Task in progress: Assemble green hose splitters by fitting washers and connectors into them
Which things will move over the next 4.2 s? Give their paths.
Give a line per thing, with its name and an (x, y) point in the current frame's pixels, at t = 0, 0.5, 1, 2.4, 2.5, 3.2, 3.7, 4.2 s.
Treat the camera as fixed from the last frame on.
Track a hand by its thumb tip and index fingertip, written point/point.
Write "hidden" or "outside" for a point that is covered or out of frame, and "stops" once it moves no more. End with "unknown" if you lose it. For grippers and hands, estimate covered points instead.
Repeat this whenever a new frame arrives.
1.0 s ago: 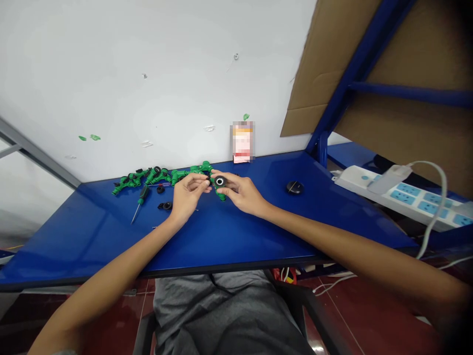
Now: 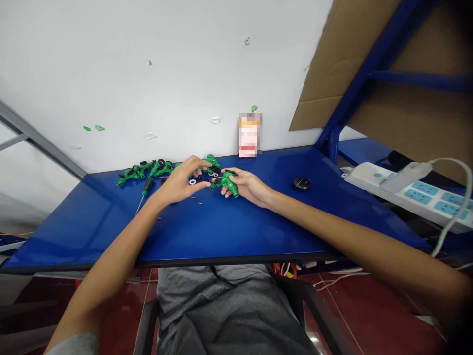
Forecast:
left hand: (212, 184)/(213, 169) (206, 208)/(204, 204) (209, 193)/(209, 193) (223, 189)/(220, 188) (223, 189)/(220, 187) (222, 185)/(219, 188) (221, 184)/(217, 185) (217, 183)/(220, 182)

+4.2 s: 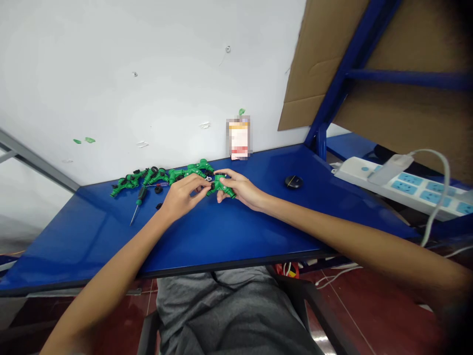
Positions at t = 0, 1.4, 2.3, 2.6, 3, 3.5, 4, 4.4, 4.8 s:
green and black screwdriver: (139, 202) (139, 202) (139, 202) (139, 202) (139, 202) (139, 202) (129, 203) (138, 179) (181, 172)
left hand: (209, 188)/(212, 187) (210, 187)/(213, 182) (211, 187)/(213, 181) (211, 188)/(212, 183) (195, 187)/(196, 190) (162, 188)/(158, 191) (151, 199)/(136, 198) (152, 174)/(144, 176) (190, 171)/(186, 167)
right hand: (217, 178)/(213, 174) (216, 178)/(212, 174) (216, 180)/(212, 174) (215, 181)/(212, 175) (215, 180)/(214, 175) (220, 193)/(216, 176) (216, 193)/(213, 178) (215, 194)/(212, 180) (217, 190)/(213, 178)

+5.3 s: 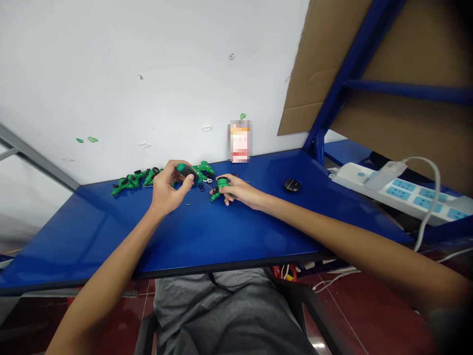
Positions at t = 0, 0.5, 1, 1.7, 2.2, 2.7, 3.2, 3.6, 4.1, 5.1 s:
green and black screwdriver: (189, 174) (193, 173) (145, 197) (143, 201) stops
purple and red screwdriver: (159, 186) (159, 186) (159, 186) hidden hidden (163, 186) (183, 167) (190, 172) (193, 175) (197, 175)
left hand: (194, 174)/(190, 169) (194, 175)/(190, 170) (155, 188)/(147, 188) (158, 186)/(164, 186) (159, 189)/(166, 188) (167, 190)/(168, 190) (187, 168)/(184, 163) (194, 175)/(192, 170) (197, 177)/(196, 173) (198, 180)/(206, 167)

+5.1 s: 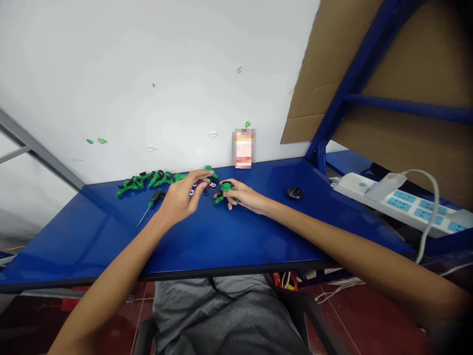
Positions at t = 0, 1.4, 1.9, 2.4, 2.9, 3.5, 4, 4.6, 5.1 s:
green hose splitter: (225, 188) (228, 188) (238, 178) (235, 181) (234, 183) (233, 186) (234, 188) (233, 193) (231, 191)
purple and red screwdriver: (202, 179) hidden (210, 184) (210, 191) stops
left hand: (205, 184)/(213, 172) (208, 188)/(208, 191) (210, 186)/(214, 183) (214, 188)/(214, 199) (212, 190)/(214, 199) (214, 191)/(216, 199) (211, 197)/(215, 200) (210, 201)/(216, 198) (208, 199)/(213, 196)
right hand: (222, 195)/(218, 185) (222, 195)/(220, 181) (232, 184)/(233, 169) (226, 189)/(227, 180) (224, 189)/(226, 181) (225, 190)/(225, 184) (225, 193)/(224, 185) (229, 200)/(224, 192) (225, 199)/(222, 190)

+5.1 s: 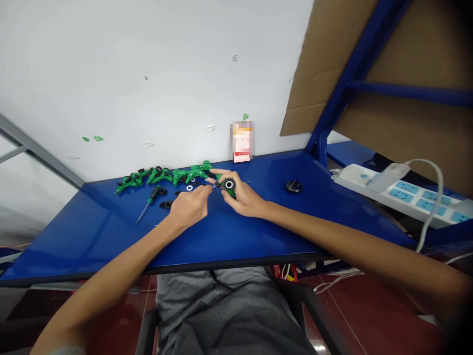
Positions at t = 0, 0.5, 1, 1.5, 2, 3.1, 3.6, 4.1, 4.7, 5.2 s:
green hose splitter: (228, 186) (236, 173) (234, 178) (231, 177) (228, 183) (225, 182) (222, 181) stops
purple and red screwdriver: (208, 188) (173, 180) hidden hidden hidden (162, 197) stops
left hand: (206, 195)/(211, 192) (178, 179)/(178, 184) (168, 190)/(170, 190) (196, 188)/(198, 184) (197, 185)/(198, 184) (218, 186)/(220, 183) (215, 187)/(219, 187) (211, 190)/(220, 191) (210, 194)/(220, 192) (214, 188)/(218, 186)
right hand: (222, 195)/(219, 186) (226, 176)/(230, 167) (229, 177)/(230, 171) (225, 174)/(224, 168) (226, 177)/(221, 174) (219, 178)/(222, 174) (219, 180)/(219, 173) (219, 181)/(219, 172) (217, 183)/(219, 174) (219, 181)/(220, 169)

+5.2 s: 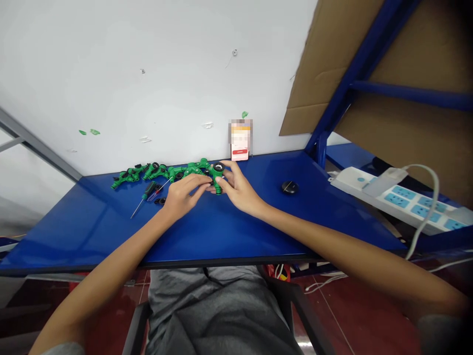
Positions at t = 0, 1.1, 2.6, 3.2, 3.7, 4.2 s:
left hand: (209, 185)/(213, 183) (213, 181)/(208, 184) (214, 185)/(207, 194) (208, 180)/(203, 192) (210, 181)/(205, 195) (211, 181)/(206, 195)
right hand: (214, 178)/(216, 166) (216, 183)/(210, 167) (218, 194)/(211, 192) (210, 183)/(216, 168) (211, 182)/(217, 168) (211, 187)/(213, 173)

